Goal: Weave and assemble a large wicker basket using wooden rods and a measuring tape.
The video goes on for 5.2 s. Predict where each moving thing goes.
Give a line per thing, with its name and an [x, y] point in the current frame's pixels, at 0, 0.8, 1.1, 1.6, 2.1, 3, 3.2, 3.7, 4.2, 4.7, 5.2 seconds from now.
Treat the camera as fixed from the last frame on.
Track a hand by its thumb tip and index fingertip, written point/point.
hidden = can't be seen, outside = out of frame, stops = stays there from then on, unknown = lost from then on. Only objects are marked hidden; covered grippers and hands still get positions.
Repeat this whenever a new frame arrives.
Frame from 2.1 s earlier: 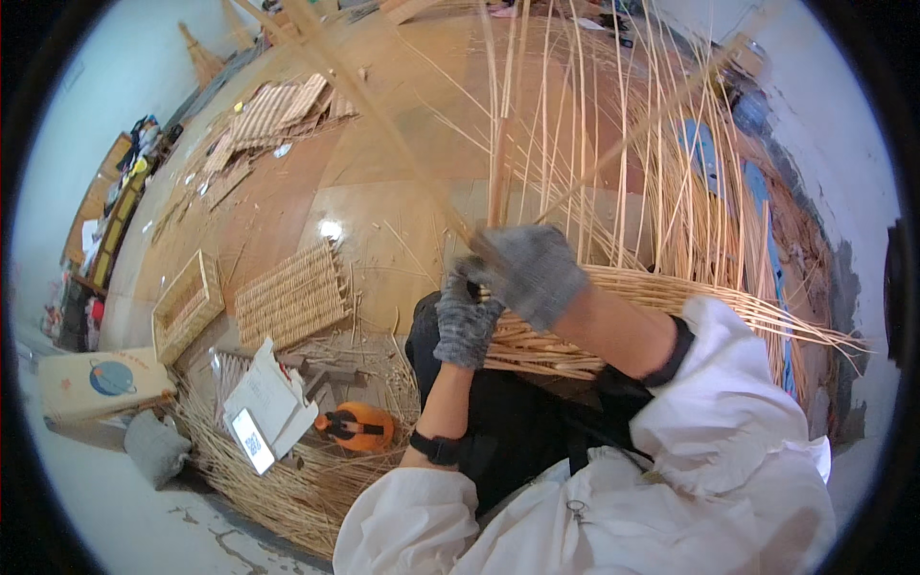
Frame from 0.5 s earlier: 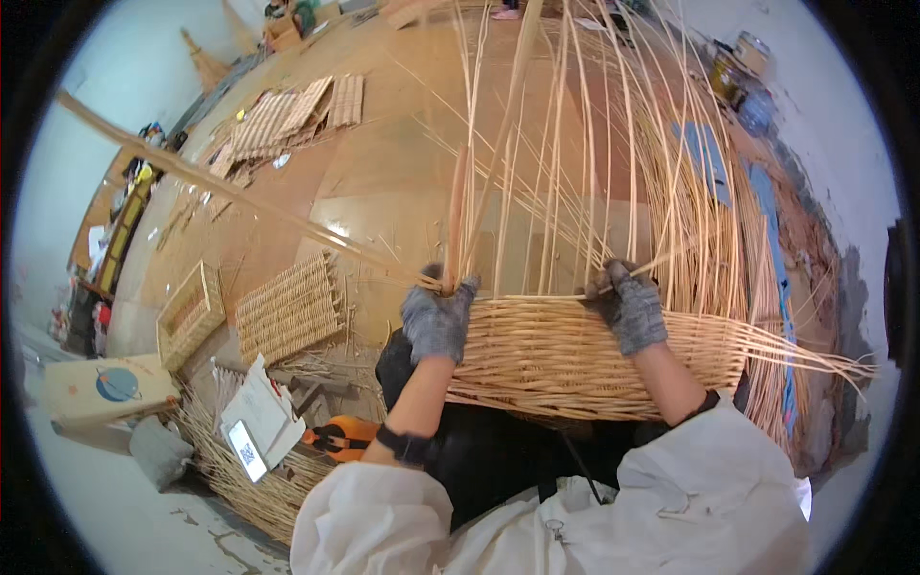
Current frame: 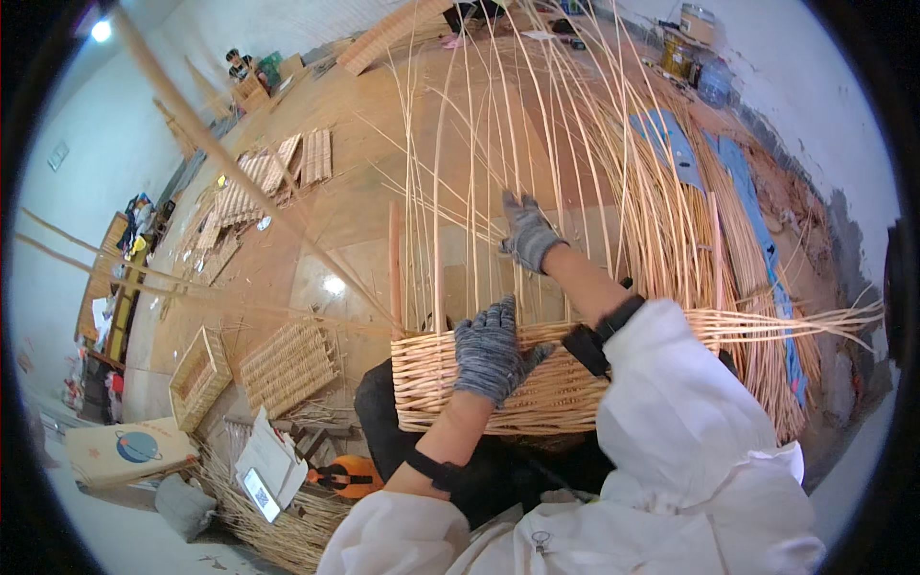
large unfinished wicker basket: [546, 374] [547, 362] [542, 364] [517, 373] [448, 368] [532, 356] [510, 368] [505, 369] [502, 375] [503, 374] [534, 369]
long wicker strand: [642, 252] [715, 255] hidden hidden hidden hidden hidden hidden hidden hidden hidden
long wicker strand: hidden hidden hidden [527, 182] [508, 232] hidden hidden hidden [482, 149] [610, 231] [557, 239]
left hand: [539, 352]/[507, 305] [612, 345]/[595, 300] [671, 335]/[646, 297] [417, 363]/[391, 343] [389, 243]/[372, 232] [425, 341]/[422, 336] [403, 346]/[410, 342] [369, 333]/[384, 331] [431, 281]/[423, 271] [414, 354]/[403, 338] [424, 356]/[406, 327]
right hand: [506, 233]/[510, 213] [665, 266]/[665, 253] [676, 243]/[684, 215] [594, 305]/[594, 294] [402, 311]/[408, 319] [370, 363]/[374, 342] [336, 377]/[326, 348] [400, 193]/[409, 209] [406, 205]/[412, 217] [527, 284]/[513, 289] [490, 283]/[477, 290]

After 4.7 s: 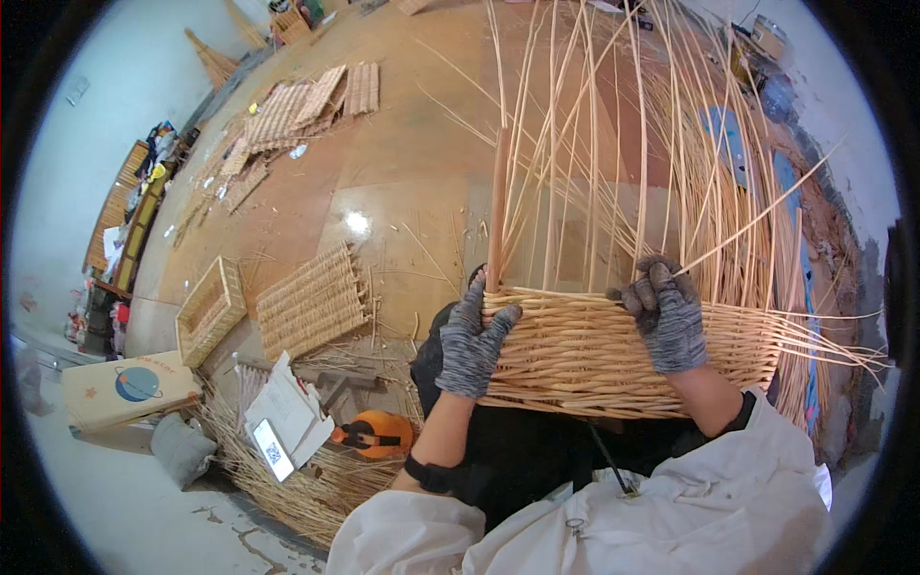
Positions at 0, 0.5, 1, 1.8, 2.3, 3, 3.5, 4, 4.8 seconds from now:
large unfinished wicker basket: [611, 349] [642, 350] [630, 347] [638, 347] [641, 350] [675, 339] [656, 351] [602, 341] [571, 330]
long wicker strand: [740, 230] [680, 220] [748, 260] [823, 323] hidden hidden hidden hidden hidden
left hand: [510, 309]/[495, 288] [529, 315]/[516, 278] [587, 316]/[554, 281] [725, 337]/[710, 285] [765, 351]/[759, 306] [752, 272]/[740, 279] [477, 258]/[468, 238] [499, 266]/[504, 263] [517, 285]/[522, 258]
right hand: [661, 260]/[644, 261] [615, 249]/[598, 253] [682, 259]/[672, 244] [745, 239]/[760, 218] [796, 278]/[798, 269] [764, 346]/[774, 310] [780, 321]/[794, 299] [519, 224]/[527, 213] [535, 182]/[554, 165]

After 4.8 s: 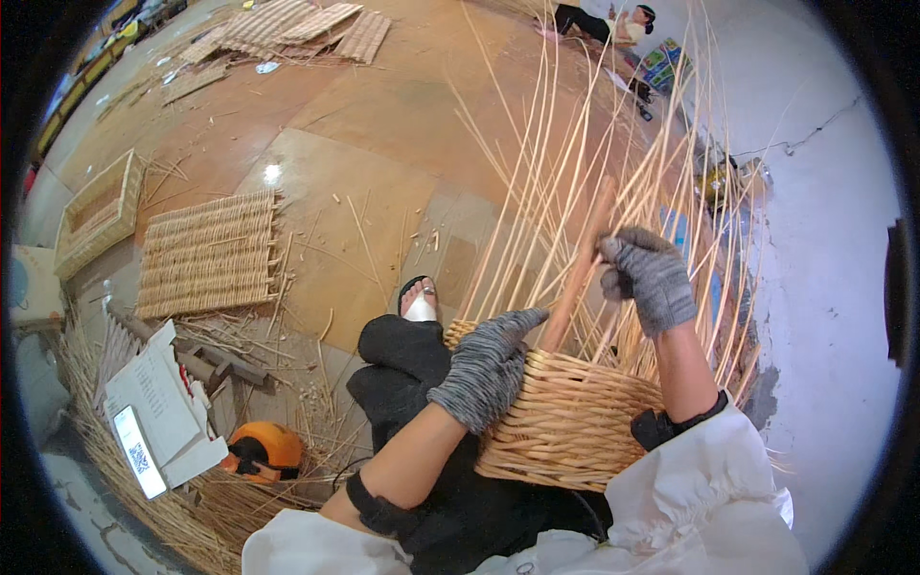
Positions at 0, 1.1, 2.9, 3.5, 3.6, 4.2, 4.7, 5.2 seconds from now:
large unfinished wicker basket: [575, 410] [583, 421] [614, 433] [585, 431] [583, 434] [609, 436] [611, 434] [602, 429]
long wicker strand: [647, 194] [639, 112] [721, 372] [633, 359] [644, 363] [691, 384] [748, 413] hidden
left hand: [523, 343]/[539, 315] [561, 371]/[523, 329] [600, 291]/[591, 279] [598, 363]/[566, 346] [603, 356]/[568, 346] [645, 434]/[667, 389] [682, 349]/[679, 317] [684, 434]/[686, 393]
right hand: [603, 248]/[612, 234] [582, 185]/[542, 159] [671, 363]/[657, 362] [656, 322]/[679, 296] [658, 265]/[689, 244] [686, 379]/[677, 376] [722, 409]/[713, 402] [713, 348]/[726, 327]

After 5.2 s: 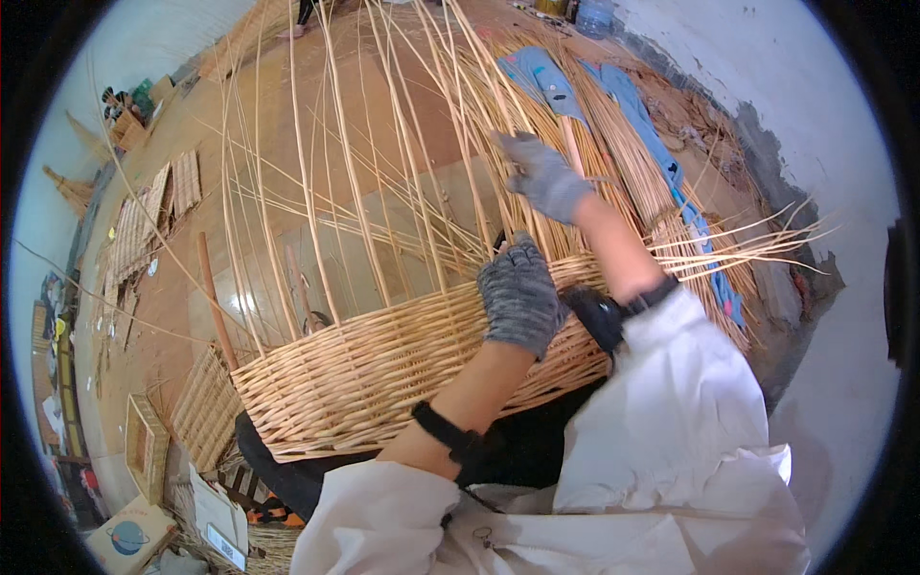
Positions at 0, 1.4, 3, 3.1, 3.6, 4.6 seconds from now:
large unfinished wicker basket: [424, 359] [321, 384] [340, 387] [346, 384] [342, 384] [359, 387]
long wicker strand: hidden [244, 120] [270, 266] [270, 266] [270, 266] [453, 210]
left hand: [573, 285]/[530, 240] [298, 380]/[271, 335] [306, 372]/[280, 327] [302, 371]/[286, 337] [256, 337]/[274, 334] [249, 342]/[262, 338]
right hand: [510, 168]/[499, 134] [215, 201]/[232, 189] [245, 174]/[257, 168] [173, 266]/[202, 279] [152, 225]/[158, 222] [374, 315]/[371, 326]

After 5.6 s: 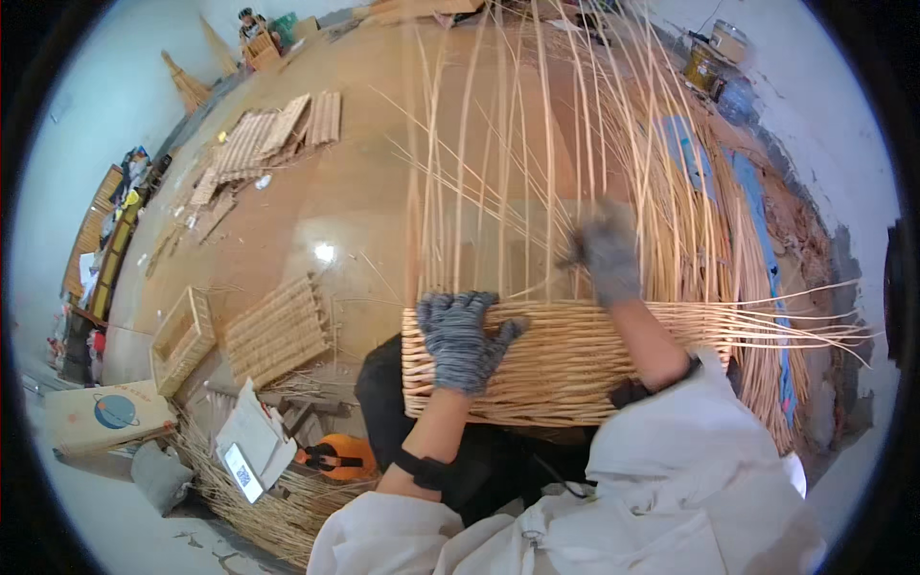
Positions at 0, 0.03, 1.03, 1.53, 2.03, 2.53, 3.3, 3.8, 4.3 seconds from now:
large unfinished wicker basket: [561, 359] [571, 360] [621, 348] [623, 348] [565, 361] [546, 350] [507, 358] [548, 359] [561, 365]
long wicker strand: [776, 298] [776, 298] [833, 307] hidden hidden hidden hidden hidden hidden
long wicker strand: hidden hidden hidden hidden hidden [501, 95] [440, 129] [635, 245] hidden
left hand: [522, 328]/[489, 298] [528, 326]/[495, 297] [655, 274]/[653, 243] [692, 350]/[693, 306] [718, 351]/[718, 313] [470, 331]/[435, 273] [411, 267]/[421, 254] [472, 291]/[474, 271] [474, 291]/[454, 288]
right hand: [579, 227]/[584, 205] [596, 245]/[600, 222] [728, 264]/[727, 243] [746, 306]/[747, 301] [741, 299]/[759, 281] [464, 165]/[473, 137] [402, 273]/[412, 287] [596, 246]/[589, 253] [549, 314]/[554, 300]

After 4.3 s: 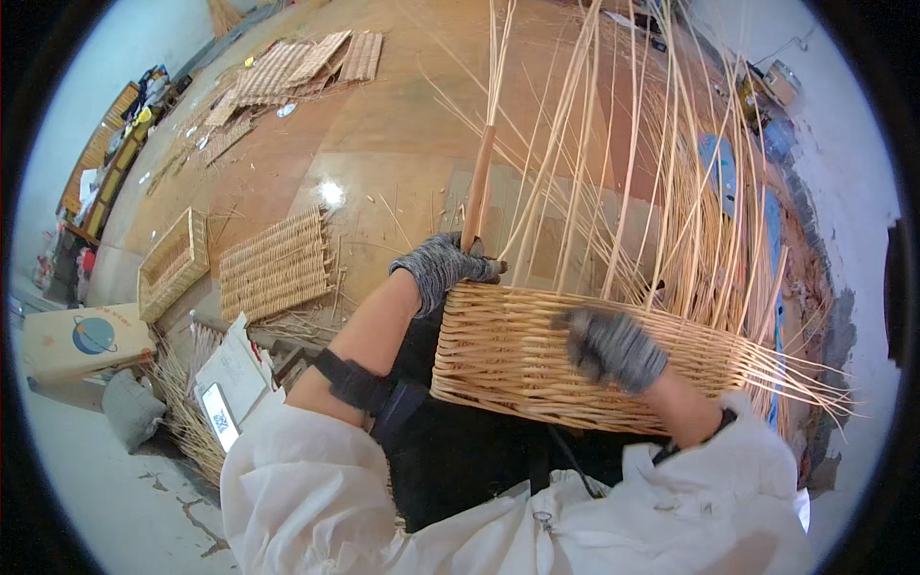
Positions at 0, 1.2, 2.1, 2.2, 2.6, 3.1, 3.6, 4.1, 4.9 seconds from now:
large unfinished wicker basket: [582, 356] [587, 352] [598, 351] [605, 354] [573, 356] [597, 354] [612, 359] [622, 362] [628, 361]
long wicker strand: hidden [719, 260] [749, 216] [689, 264] [730, 263] [772, 262] [793, 332] [794, 359] hidden
left hand: [504, 265]/[482, 259] [320, 231]/[334, 221] [513, 234]/[496, 245] [534, 234]/[512, 229] [575, 277]/[540, 271] [641, 308]/[628, 244] [689, 355]/[693, 299] [689, 364]/[691, 319] [640, 434]/[669, 383]
right hand: [579, 303]/[583, 288] [654, 267]/[642, 263] [607, 265]/[594, 268] [645, 269]/[630, 271] [636, 199]/[635, 187] [710, 279]/[701, 269] [747, 314]/[750, 298] [782, 399]/[786, 382] [629, 454]/[627, 458]

